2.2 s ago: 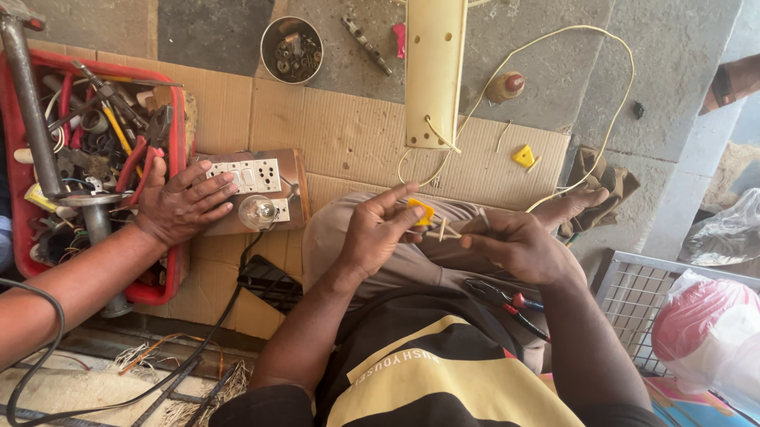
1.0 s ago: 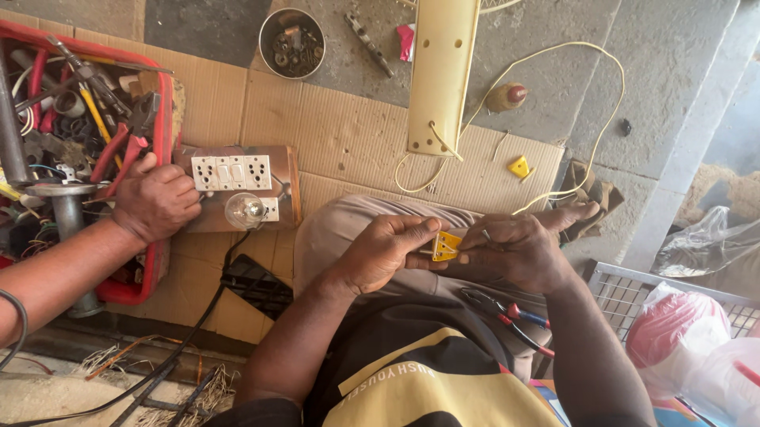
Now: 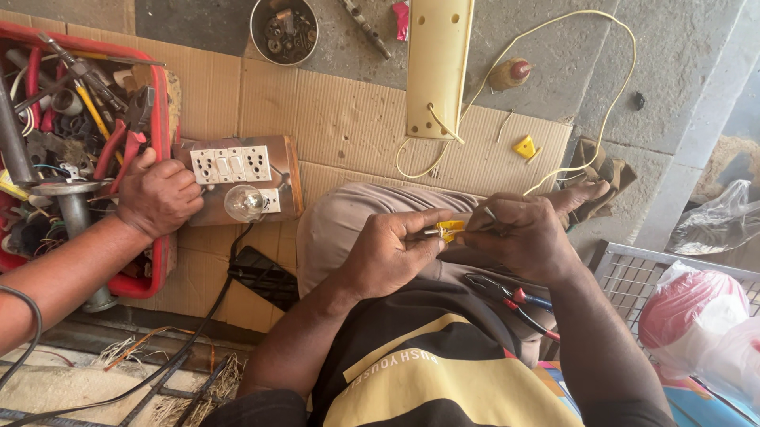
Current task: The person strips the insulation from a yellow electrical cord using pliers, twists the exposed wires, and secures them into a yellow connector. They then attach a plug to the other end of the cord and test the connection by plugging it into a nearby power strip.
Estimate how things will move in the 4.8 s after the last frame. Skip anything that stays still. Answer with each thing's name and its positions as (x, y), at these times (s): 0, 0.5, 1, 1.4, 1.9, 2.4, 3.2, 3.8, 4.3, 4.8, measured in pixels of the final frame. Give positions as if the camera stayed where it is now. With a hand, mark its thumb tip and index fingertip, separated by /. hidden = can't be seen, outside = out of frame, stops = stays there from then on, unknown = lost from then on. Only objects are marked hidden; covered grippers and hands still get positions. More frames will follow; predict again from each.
yellow two-pin plug body: (449, 230) (452, 228) (466, 237) (454, 233) (451, 234) (445, 217) (432, 157) (464, 187) (461, 187) (452, 207)
pale yellow electrical cord: (633, 55) (631, 54) (629, 54) (633, 58) (634, 60) (644, 65) (661, 79) (660, 80) (659, 84) (663, 86)
yellow-handled screwdriver: (490, 216) (500, 203) (499, 205) (498, 206) (494, 212) (486, 234) (493, 221) (493, 215) (488, 214) (483, 237)
left hand: (441, 243)/(455, 214) (447, 240)/(461, 213) (459, 250)/(467, 229) (443, 240)/(447, 221) (441, 240)/(448, 219) (431, 222)/(439, 204) (426, 157)/(443, 157) (470, 194)/(466, 205) (460, 192)/(466, 197) (446, 218)/(449, 201)
right hand: (469, 238)/(475, 234) (468, 237)/(471, 224) (478, 244)/(482, 226) (467, 231)/(467, 225) (467, 239)/(469, 229) (458, 217)/(460, 216) (476, 173)/(473, 168) (475, 170)/(463, 177) (469, 166)/(456, 169) (458, 207)/(467, 194)

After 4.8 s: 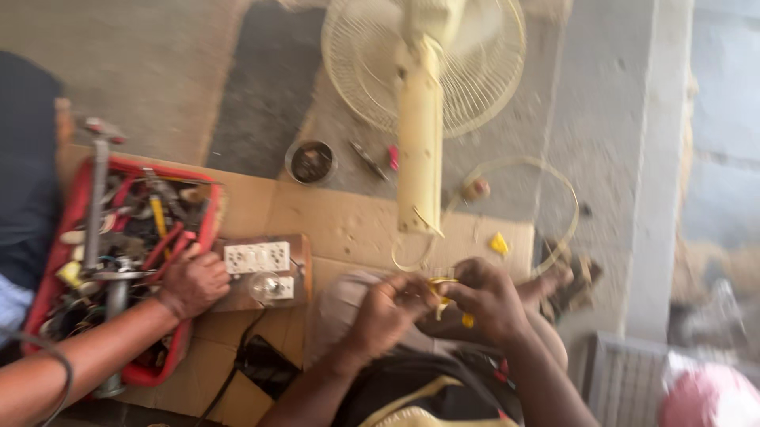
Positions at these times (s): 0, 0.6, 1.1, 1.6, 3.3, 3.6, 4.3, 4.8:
yellow two-pin plug body: (438, 289) (408, 313) (405, 299) (409, 303) hidden hidden (446, 288) (449, 285)
yellow plug cover: (499, 243) (499, 243) (495, 238) (488, 240) hidden hidden (449, 283) (450, 279)
pale yellow electrical cord: (574, 193) (561, 172) (555, 163) (552, 165) (554, 167) (571, 179) (556, 174) (546, 174)
yellow-handled screwdriver: (468, 318) (526, 240) (502, 237) hidden hidden hidden hidden (479, 320)
left hand: (432, 296)/(434, 283) (392, 303)/(401, 297) (387, 295)/(390, 289) (390, 296)/(394, 293) unknown
right hand: (444, 291)/(451, 281) (494, 236)/(508, 229) (482, 238)/(499, 226) (471, 239)/(495, 232) (416, 241)/(410, 225) (422, 246)/(416, 228) (453, 315)/(448, 286) (462, 304)/(452, 273)

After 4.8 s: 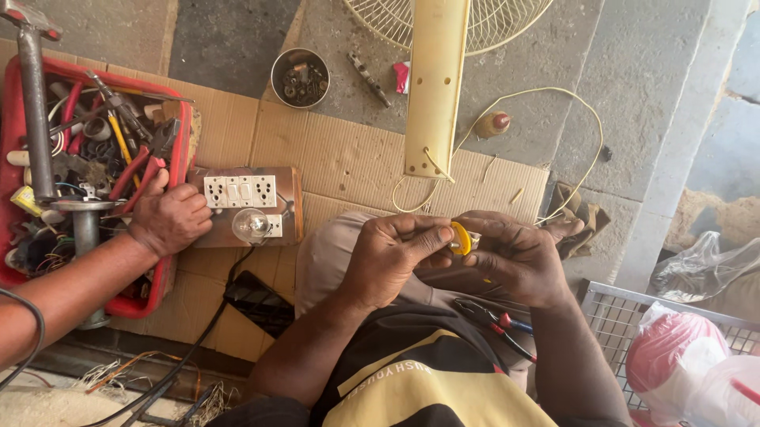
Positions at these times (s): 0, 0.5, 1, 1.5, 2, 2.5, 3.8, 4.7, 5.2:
yellow two-pin plug body: (458, 240) (459, 238) (456, 238) (453, 243) (456, 242) (421, 209) (376, 240) (356, 251) (356, 249)
yellow plug cover: (464, 237) (465, 235) (461, 237) (458, 243) (461, 241) (423, 208) (378, 239) (358, 251) (358, 249)
pale yellow electrical cord: (596, 117) (594, 115) (593, 114) (592, 117) (592, 115) (610, 107) (625, 109) (603, 94) (608, 95)
yellow-handled screwdriver: (487, 278) (487, 277) hidden hidden hidden (467, 255) (559, 211) (524, 133) (523, 131)
left hand: (443, 232)/(454, 224) (446, 241)/(457, 222) (443, 243)/(452, 222) (443, 249)/(448, 227) (446, 253)/(452, 229) (422, 219)/(423, 199) (369, 242)/(372, 228) (348, 254)/(349, 239) (347, 253)/(349, 236)
right hand: (470, 260)/(462, 225) (469, 258)/(464, 224) (469, 259)/(461, 228) (463, 263)/(457, 230) (465, 263)/(459, 232) (429, 219)/(425, 204) (591, 159)/(577, 153) (492, 149)/(503, 149) (500, 129)/(505, 131)

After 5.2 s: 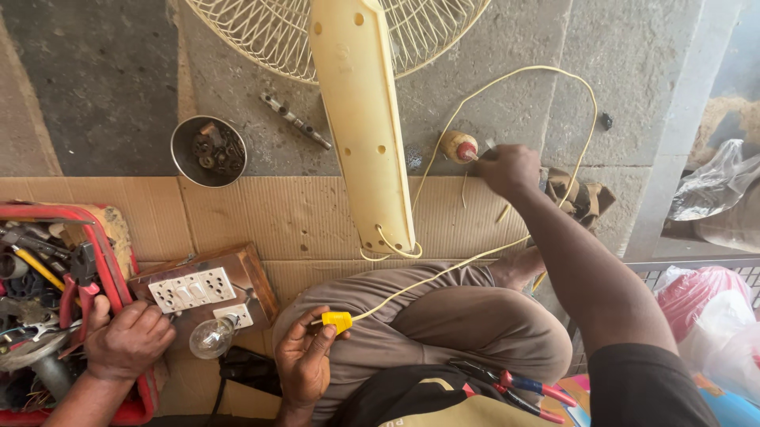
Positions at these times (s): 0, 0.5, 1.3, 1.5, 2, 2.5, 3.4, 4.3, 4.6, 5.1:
yellow two-pin plug body: (336, 321) (350, 309) (351, 308) (353, 308) (344, 312) (336, 332) (333, 324) (347, 312) stops
yellow plug cover: (338, 320) (352, 308) (352, 305) (355, 306) (346, 311) (339, 331) (335, 324) (349, 311) stops
pale yellow electrical cord: (590, 89) (555, 108) (559, 162) (563, 163) (593, 148) (596, 113) (571, 98) (621, 63) (628, 41) (633, 44)
yellow-handled screwdriver: (493, 147) (488, 284) (374, 284) (408, 330) (476, 290) (537, 254) (542, 254) (576, 134) (592, 77) (452, 266)
small oil bottle with red cap: (460, 147) (460, 147) (460, 147) (460, 147) (460, 147) (460, 147) (460, 147) (503, 126) (530, 85) (532, 91)
left hand: (327, 330)/(326, 308) (340, 315)/(338, 295) (345, 312)/(345, 296) (349, 315)/(350, 298) (348, 319)/(345, 299) (334, 342)/(329, 316) (331, 331)/(324, 310) (344, 323)/(336, 298) stops
right hand: (466, 152)/(473, 148) (476, 241)/(467, 240) (353, 313)/(359, 298) (352, 316)/(356, 295) (359, 322)/(356, 304) (526, 198)/(540, 189) (528, 211)/(539, 211) (520, 115)/(529, 112) (541, 63)/(552, 67) (436, 210)/(426, 198)

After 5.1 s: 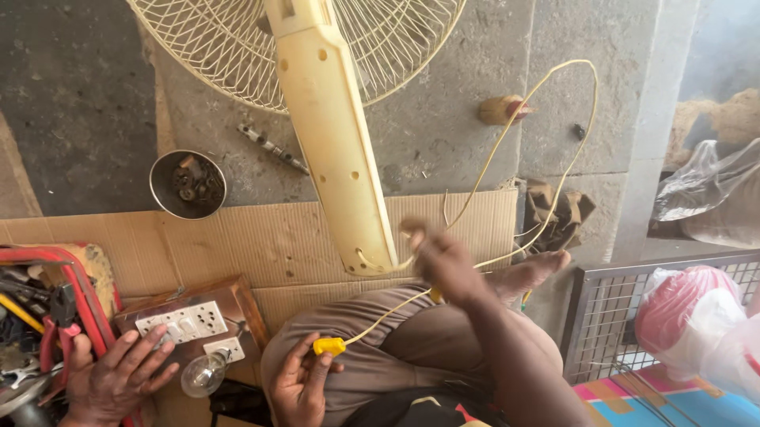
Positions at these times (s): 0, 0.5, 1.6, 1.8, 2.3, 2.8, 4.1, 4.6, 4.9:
yellow two-pin plug body: (329, 346) (330, 346) (330, 384) (335, 382) (303, 357) (301, 355) (367, 344) (370, 350) (368, 353)
yellow plug cover: (331, 345) (332, 345) (333, 383) (337, 381) (305, 356) (303, 355) (370, 343) (372, 348) (370, 352)
pale yellow electrical cord: (593, 66) (586, 83) (535, 215) (556, 212) (578, 160) (570, 162) (595, 167) (579, 205) (584, 200)
yellow-handled screwdriver: (436, 292) hidden (489, 359) (529, 358) (570, 315) (540, 237) (495, 338) (441, 332) (408, 328)
left hand: (327, 355)/(318, 332) (329, 355)/(320, 331) (324, 391)/(324, 364) (330, 392)/(327, 365) (298, 366)/(296, 342) (298, 361)/(293, 338) (347, 354)/(354, 325) (359, 361)/(359, 328) (369, 372)/(361, 339)
right hand: (415, 236)/(406, 224) (380, 307)/(366, 245) (501, 324)/(509, 321) (559, 324)/(571, 324) (577, 257)/(578, 247) (510, 238)/(520, 239) (501, 292)/(495, 288) (389, 345)/(388, 342) (391, 341)/(390, 337)

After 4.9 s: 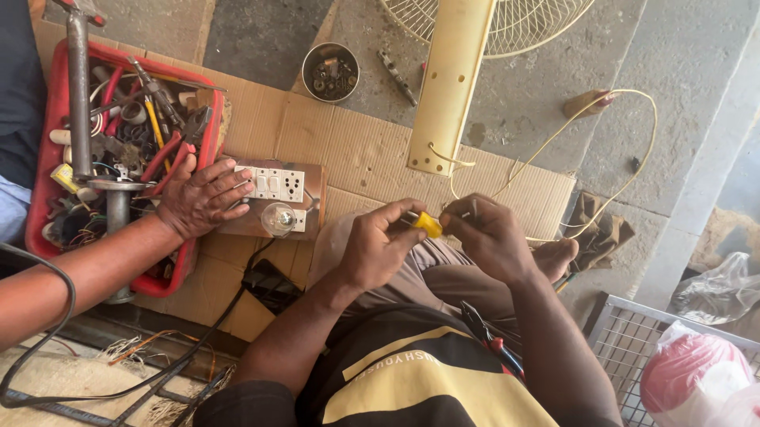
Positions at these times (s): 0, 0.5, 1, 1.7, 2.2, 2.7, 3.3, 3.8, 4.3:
yellow two-pin plug body: (427, 224) (431, 263) (431, 262) (425, 242) (416, 216) (417, 216) (419, 206) (427, 219) (428, 223)
yellow plug cover: (430, 224) (433, 264) (433, 263) (428, 242) (418, 216) (419, 215) (422, 204) (428, 219) (429, 222)
pale yellow electrical cord: (653, 103) (666, 106) (663, 103) (658, 101) (653, 96) (656, 106) (670, 94) (713, 108) (729, 118)
yellow-handled screwdriver: (467, 215) (473, 250) (470, 245) (467, 240) (463, 244) (459, 247) (439, 230) (438, 226) (437, 222)
left hand: (426, 235)/(428, 208) (427, 261)/(434, 250) (424, 260)/(432, 250) (423, 255)/(428, 231) (417, 212)/(416, 201) (418, 213)/(416, 202) (425, 202)/(423, 188) (164, 134)/(252, 150) (181, 131)/(266, 147)
right hand: (449, 222)/(448, 220) (448, 259)/(441, 248) (460, 279)/(436, 254) (440, 248)/(442, 239) (468, 236)/(467, 223) (441, 246)/(446, 234) (431, 218)/(428, 224) (434, 210)/(431, 200) (417, 215)/(415, 218)

